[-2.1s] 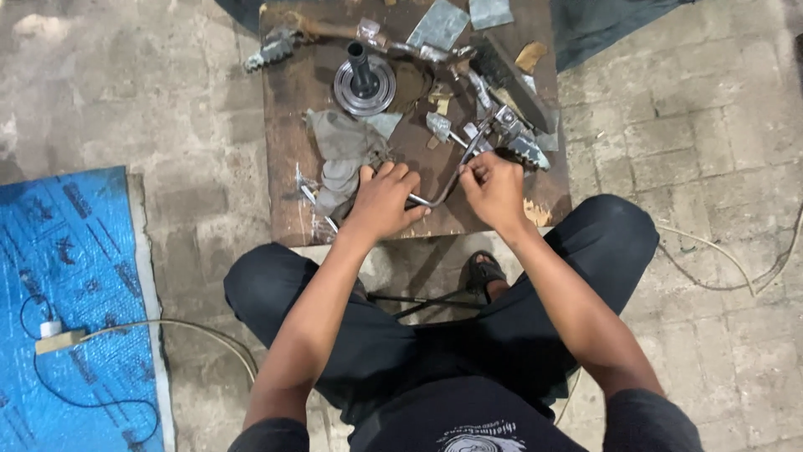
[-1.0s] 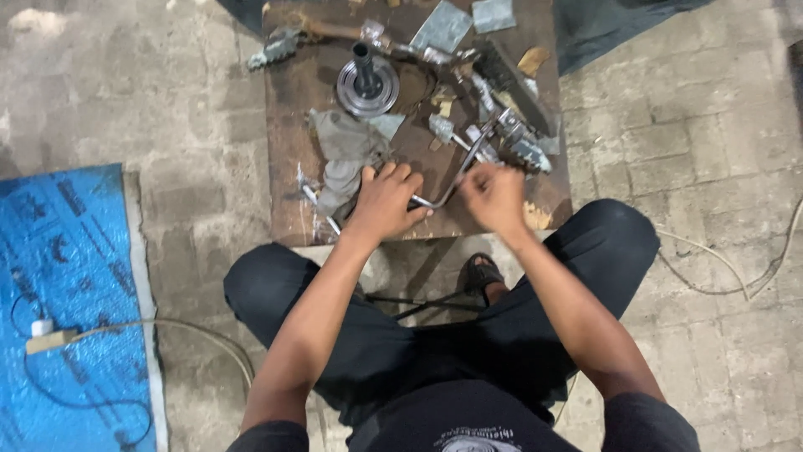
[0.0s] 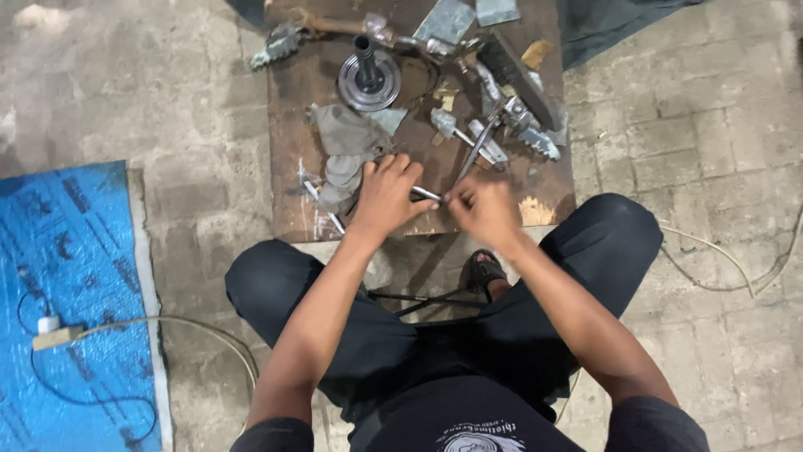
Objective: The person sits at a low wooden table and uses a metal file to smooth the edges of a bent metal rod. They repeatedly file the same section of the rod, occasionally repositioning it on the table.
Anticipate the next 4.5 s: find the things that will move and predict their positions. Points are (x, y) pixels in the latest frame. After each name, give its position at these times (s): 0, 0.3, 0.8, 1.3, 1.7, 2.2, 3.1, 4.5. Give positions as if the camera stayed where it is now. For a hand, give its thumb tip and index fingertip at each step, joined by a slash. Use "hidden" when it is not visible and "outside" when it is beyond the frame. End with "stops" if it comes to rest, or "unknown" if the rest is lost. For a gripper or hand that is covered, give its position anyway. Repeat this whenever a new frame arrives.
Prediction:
small piece of abrasive: (447, 198) (449, 197) (452, 192) (470, 169) (452, 193) (462, 178) (456, 190) (464, 178)
right hand: (458, 196)/(458, 194) (459, 200)/(459, 196) (457, 193)/(460, 190) (467, 179)/(468, 179) (458, 187)/(459, 188) (461, 182)/(462, 182) (461, 186)/(462, 186) (471, 173)/(471, 179)

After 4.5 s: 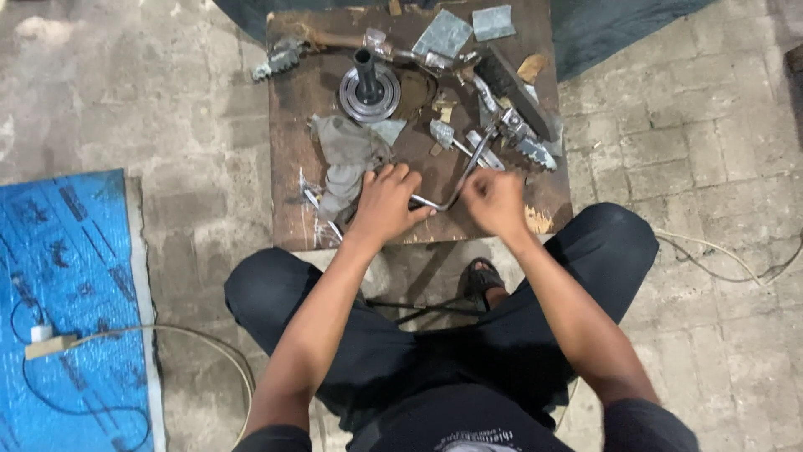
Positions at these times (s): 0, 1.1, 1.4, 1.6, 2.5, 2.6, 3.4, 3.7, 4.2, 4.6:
small piece of abrasive: (463, 185) (480, 155) (479, 155) (481, 156) (451, 204) (457, 199) (446, 206) (453, 205) (456, 207) (468, 200)
right hand: (470, 180)/(470, 186) (480, 161)/(480, 164) (480, 165)/(478, 168) (482, 162)/(480, 165) (455, 208)/(454, 205) (463, 198)/(462, 195) (449, 212)/(451, 208) (456, 211)/(459, 208) (457, 209)/(461, 208) (466, 206)/(471, 207)

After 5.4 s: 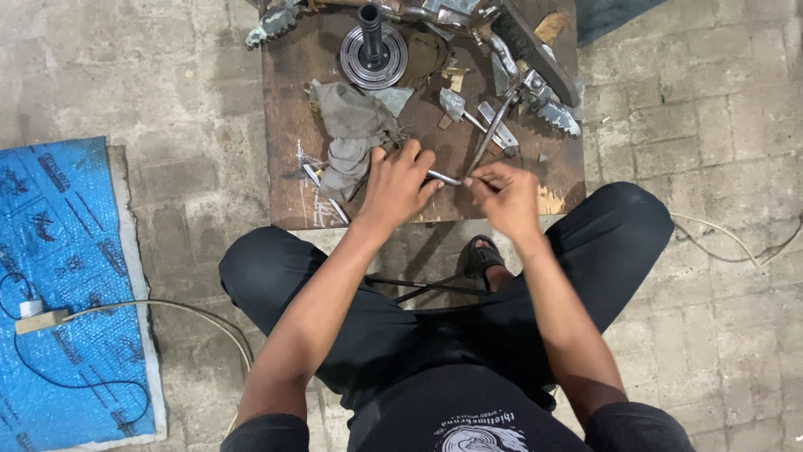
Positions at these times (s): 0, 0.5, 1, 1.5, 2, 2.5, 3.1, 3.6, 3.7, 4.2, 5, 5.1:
right hand: (472, 182)/(472, 177) (466, 180)/(470, 177) (475, 184)/(477, 183) (459, 188)/(462, 186) (455, 185)/(462, 184) (459, 185)/(463, 186) (460, 182)/(465, 183) (458, 180)/(465, 183) (465, 183)/(470, 185) (466, 178)/(473, 182) (469, 181)/(476, 182) (460, 181)/(467, 181)

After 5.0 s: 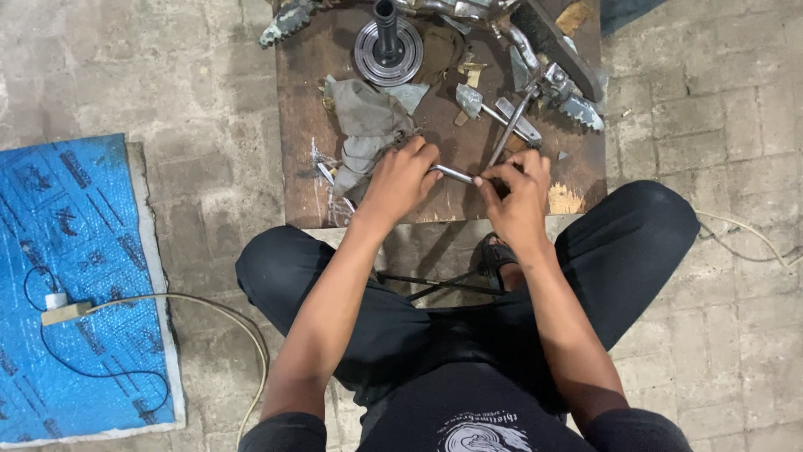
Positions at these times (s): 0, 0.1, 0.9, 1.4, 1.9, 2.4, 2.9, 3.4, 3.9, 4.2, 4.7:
right hand: (478, 175)/(485, 176) (468, 175)/(476, 175) (465, 177)/(472, 178) (472, 172)/(479, 173) (490, 178)/(493, 177) (483, 170)/(487, 166) (481, 171)/(482, 170) (476, 173)/(476, 172) (467, 180)/(469, 179) (477, 175)/(481, 174) (476, 180)/(482, 180)

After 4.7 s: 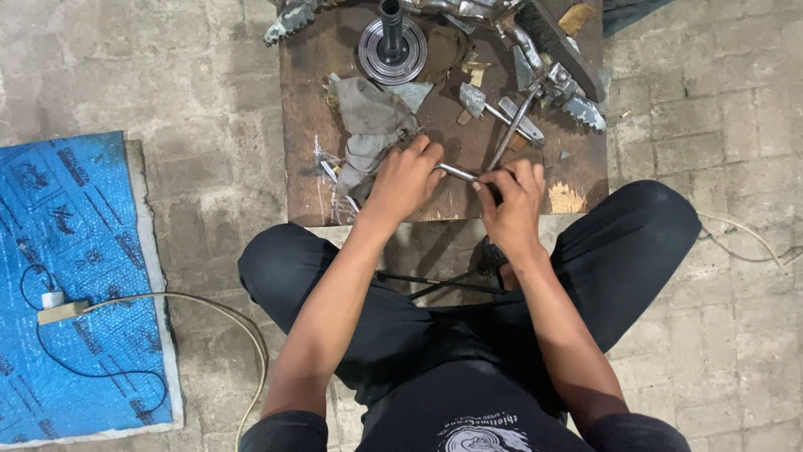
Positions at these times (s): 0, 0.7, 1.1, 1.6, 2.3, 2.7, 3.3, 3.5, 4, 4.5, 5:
bent metal rod assembly with toothed footpegs: (527, 103) (530, 102) (527, 104) (528, 103) (532, 104) (533, 93) (540, 81) (540, 81) (536, 50) (525, 59) (520, 46)
long dark wire brush: (561, 49) (561, 49) (561, 49) (561, 49) (561, 49) (561, 49) (561, 49) (561, 49) (554, 10) (542, 3) outside
left hand: (439, 174)/(435, 165) (439, 175)/(435, 165) (439, 174)/(434, 164) (437, 172)/(434, 164) (439, 175)/(437, 166) (332, 13)/outside (321, 35)/(302, 12) (311, 43)/(299, 26) (299, 64)/(283, 38) (307, 93)/(285, 63) (420, 158)/(413, 131)
right hand: (477, 182)/(484, 183) (453, 175)/(458, 176) (460, 175)/(466, 175) (456, 176)/(461, 176) (473, 181)/(480, 182) (476, 176)/(479, 179) (493, 153)/(497, 152) (496, 146)/(500, 146) (506, 123)/(508, 121) (506, 128)/(511, 125) (503, 146)/(505, 141)

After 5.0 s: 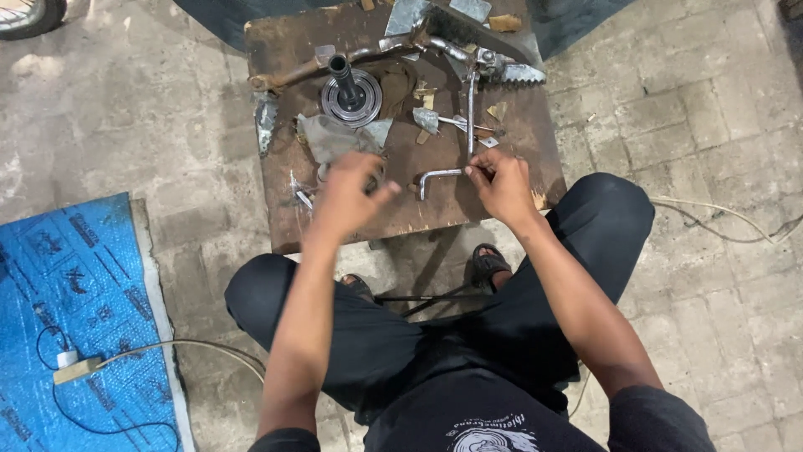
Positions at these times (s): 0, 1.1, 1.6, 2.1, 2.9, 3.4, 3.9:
small piece of abrasive: (469, 168) (472, 152) (471, 147) (468, 155) (467, 146) (466, 155) (466, 155)
left hand: (394, 189)/(385, 165) (423, 201)/(417, 182) stops
right hand: (471, 170)/(473, 166) (477, 156)/(474, 151) (475, 151)/(473, 147) (473, 155)/(472, 150) (470, 148)/(470, 141) (471, 154)/(471, 149) (468, 156)/(470, 149)

